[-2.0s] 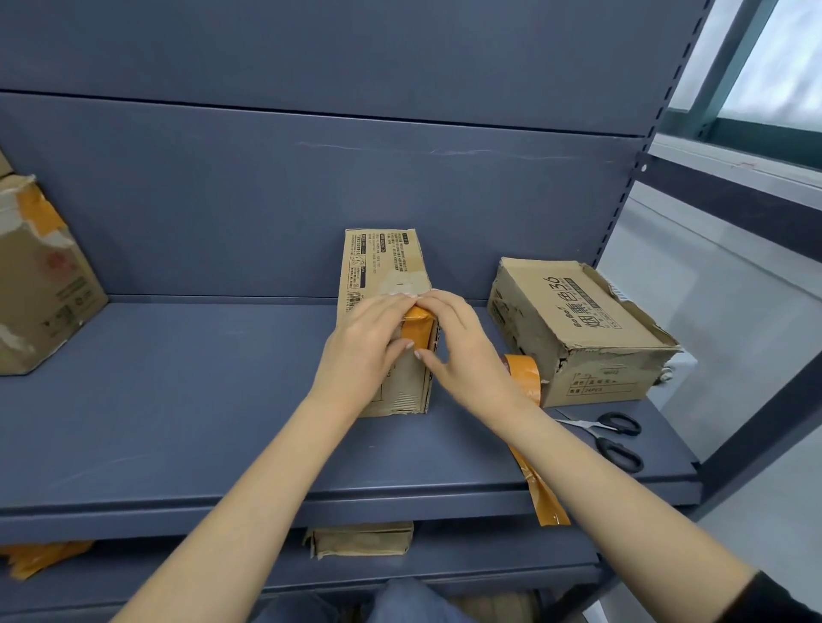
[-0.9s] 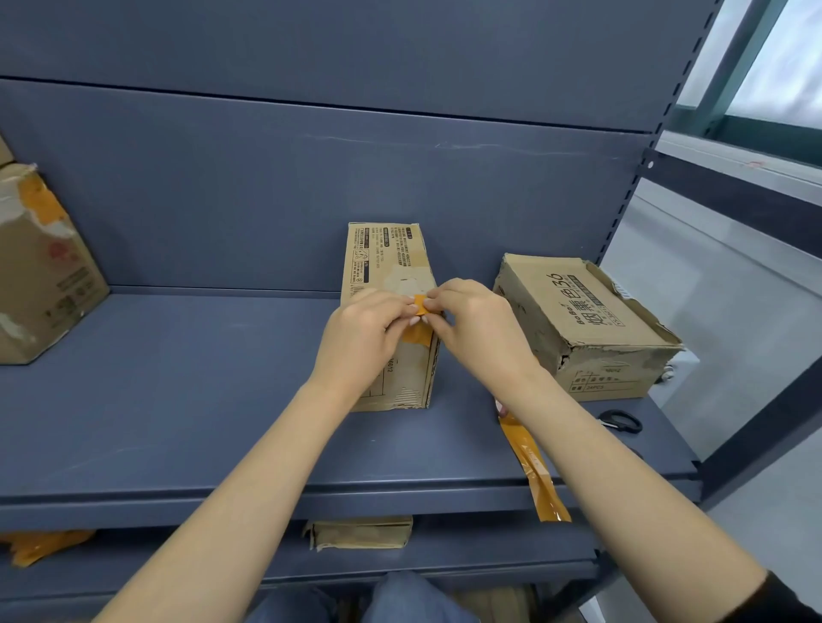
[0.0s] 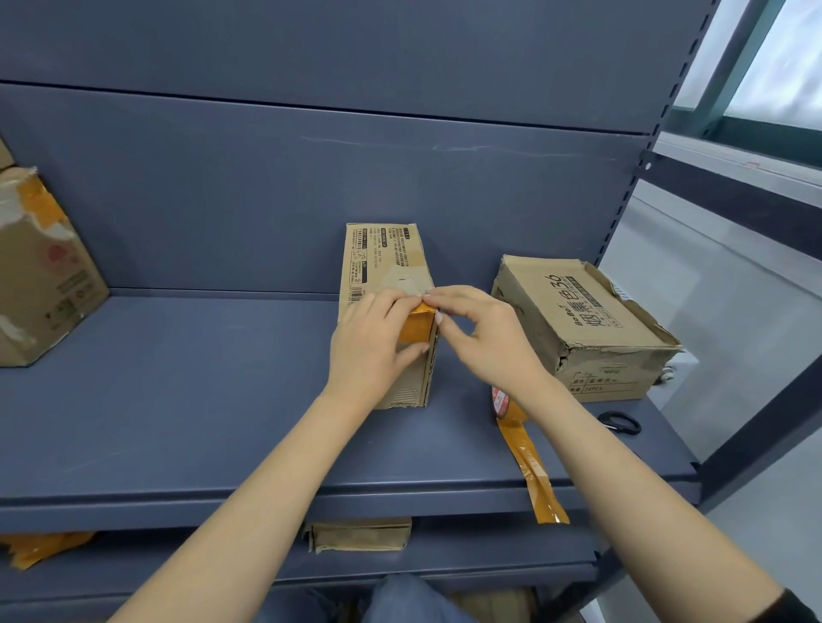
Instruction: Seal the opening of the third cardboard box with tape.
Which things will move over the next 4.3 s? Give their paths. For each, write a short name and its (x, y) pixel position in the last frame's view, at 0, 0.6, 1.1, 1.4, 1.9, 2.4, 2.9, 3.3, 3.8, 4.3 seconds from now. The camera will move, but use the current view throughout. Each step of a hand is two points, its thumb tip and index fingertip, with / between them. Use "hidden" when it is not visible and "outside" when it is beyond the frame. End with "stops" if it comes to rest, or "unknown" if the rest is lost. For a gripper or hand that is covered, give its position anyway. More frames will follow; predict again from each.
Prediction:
orange tape roll: (510, 399) (510, 399) (510, 399) (510, 399) (510, 399) (510, 399) (510, 399) (557, 406) (548, 399) (542, 399)
left hand: (425, 344)/(415, 303) (417, 345)/(416, 303) (407, 307)/(412, 308) (410, 310)/(410, 304) (412, 324)/(410, 287) (407, 303)/(412, 301) (433, 318)/(436, 290) (530, 407)/(518, 382) (538, 392)/(526, 398) (533, 395)/(534, 402)
right hand: (439, 314)/(424, 296) (444, 316)/(427, 297) (426, 314)/(432, 311) (419, 313)/(426, 301) (421, 319)/(423, 276) (426, 298)/(424, 295) (539, 383)/(530, 367) (574, 498)/(556, 526) (534, 511)/(523, 528) (540, 507)/(532, 516)

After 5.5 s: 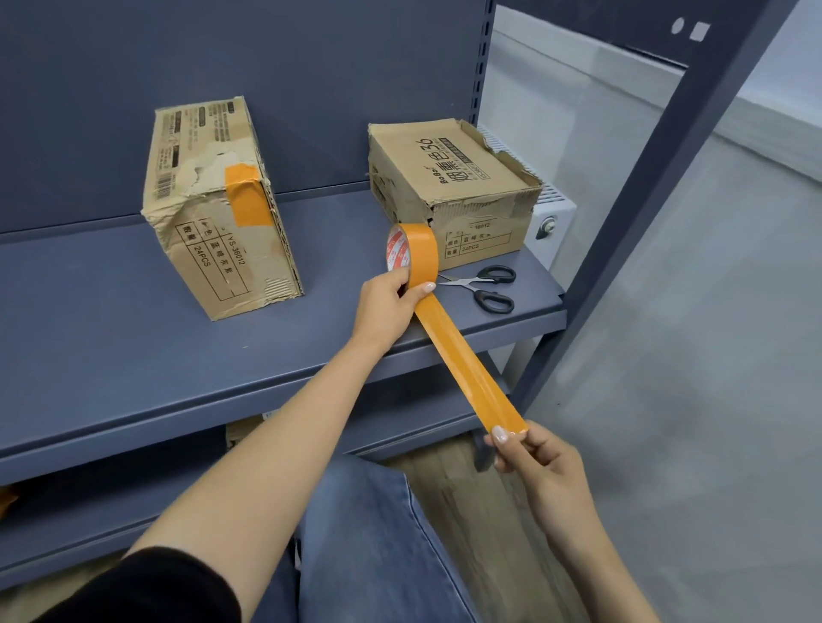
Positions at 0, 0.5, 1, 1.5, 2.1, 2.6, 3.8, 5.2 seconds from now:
orange tape roll: (412, 257) (415, 273) (418, 282) stops
black-handled scissors: (482, 286) (482, 286) (482, 286) (482, 286) (482, 286) (482, 286) (524, 358) (502, 388)
left hand: (430, 282)/(415, 299) (435, 310)/(421, 299) (421, 324)/(398, 312) (490, 443)/(487, 443) (489, 441)/(489, 442) (491, 437)/(489, 442) (488, 443)/(488, 447) (478, 473)/(473, 478)
right hand: (493, 429)/(481, 446) (490, 453)/(479, 472) (486, 451)/(474, 464) (497, 471)/(479, 471) (508, 475)/(475, 471) (537, 341)/(526, 330) (525, 377)/(530, 372) (505, 405)/(508, 397)

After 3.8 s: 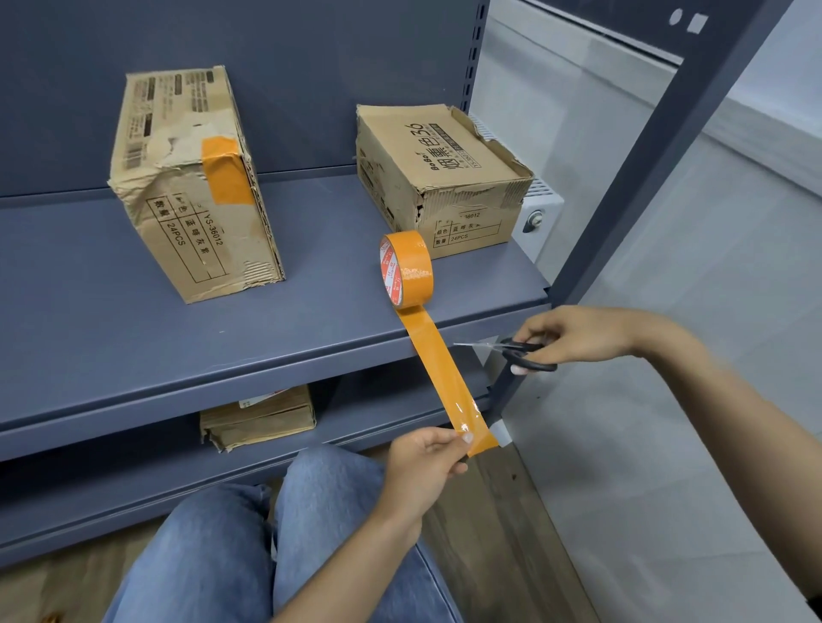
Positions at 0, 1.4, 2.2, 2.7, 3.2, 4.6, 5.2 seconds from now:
black-handled scissors: (510, 351) (487, 381) (477, 279) (458, 281) stops
cut strip of orange tape: hidden (454, 435) (413, 393) (366, 321) (285, 286) (152, 168) (167, 167)
left hand: (470, 435)/(471, 439) (459, 465)/(455, 469) (413, 428)/(410, 437) (369, 354)/(366, 360) (285, 324)/(278, 332) (99, 206)/(103, 201) (97, 174)/(98, 174)
right hand: (509, 369)/(514, 365) (488, 398)/(491, 390) (477, 284)/(495, 272) (456, 237)/(460, 236) (267, 229)/(271, 226) (209, 140)/(204, 131) (226, 156)/(230, 145)

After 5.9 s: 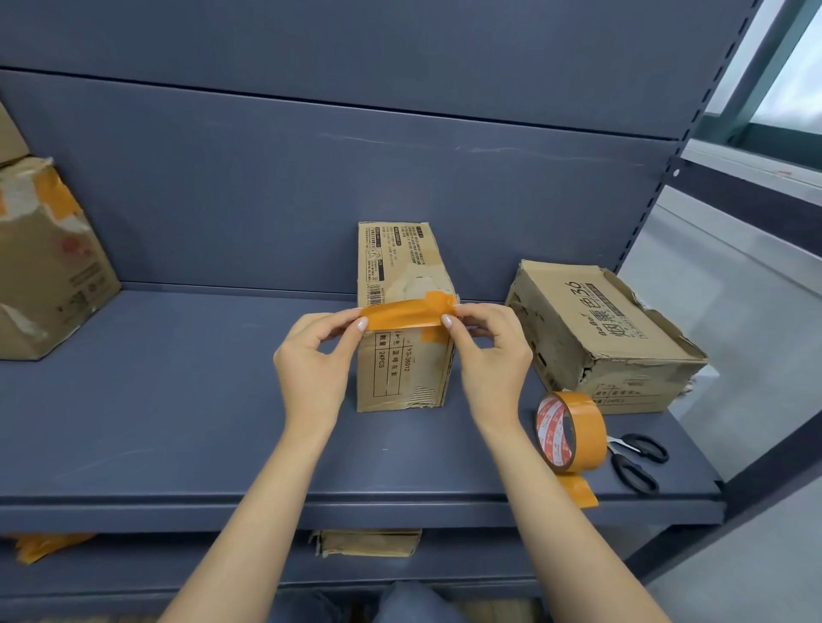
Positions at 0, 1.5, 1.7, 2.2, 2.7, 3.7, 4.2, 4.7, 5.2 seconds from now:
left hand: (362, 320)/(360, 304) (376, 323)/(359, 298) (378, 327)/(358, 296) (359, 325)/(348, 301) (393, 315)/(400, 308) (378, 318)/(382, 308) (356, 322)/(359, 306) (381, 329)/(376, 305) (363, 322)/(364, 303)
right hand: (449, 315)/(455, 304) (432, 307)/(446, 287) (422, 314)/(443, 286) (442, 324)/(446, 307) (432, 309)/(430, 302) (442, 306)/(444, 300) (411, 320)/(416, 298) (390, 318)/(393, 304) (426, 314)/(428, 294)

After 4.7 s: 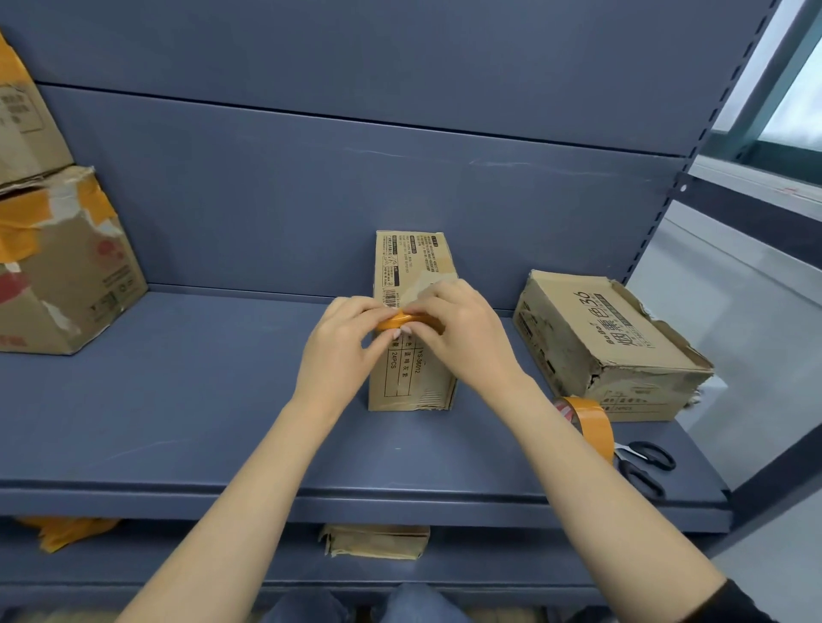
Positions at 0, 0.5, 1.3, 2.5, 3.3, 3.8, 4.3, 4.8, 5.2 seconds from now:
cut strip of orange tape: (406, 320) (414, 317) (416, 316) (421, 209) (435, 208) stops
left hand: (397, 331)/(393, 308) (380, 324)/(381, 306) (385, 369)/(367, 339) (401, 305)/(375, 261) (427, 390)/(403, 361) (601, 465)/(577, 433) (597, 465)/(582, 468) (592, 454)/(572, 467) (588, 460)/(570, 464)
right hand: (406, 322)/(408, 308) (440, 318)/(443, 299) (450, 372)/(471, 338) (449, 306)/(478, 261) (564, 397)/(567, 378) (602, 494)/(587, 539) (582, 487)/(579, 532) (592, 517)/(577, 526) (641, 601)/(639, 622)

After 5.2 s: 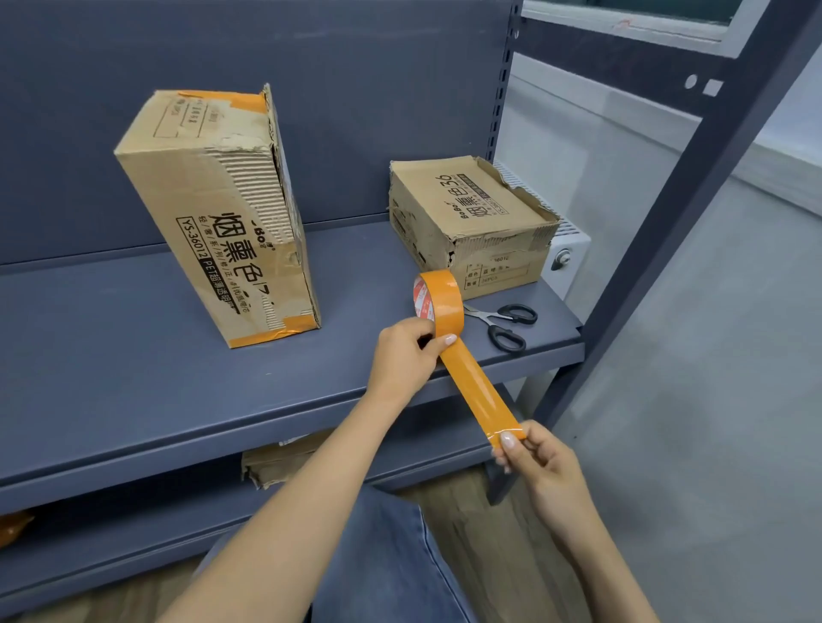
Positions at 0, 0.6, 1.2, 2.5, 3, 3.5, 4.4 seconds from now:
black-handled scissors: (501, 324) (501, 324) (501, 324) (501, 324) (501, 324) (509, 332) (526, 394)
left hand: (452, 332)/(441, 341) (451, 335)/(438, 339) (467, 392)/(452, 404) (493, 441)/(493, 446) (508, 459)/(505, 448) (504, 447)/(501, 449) (502, 454)/(496, 456)
right hand: (500, 435)/(497, 452) (510, 450)/(505, 467) (504, 457)/(494, 469) (491, 520)/(515, 523) (529, 340)/(527, 324) (508, 341)/(524, 324) (534, 394)/(541, 407)

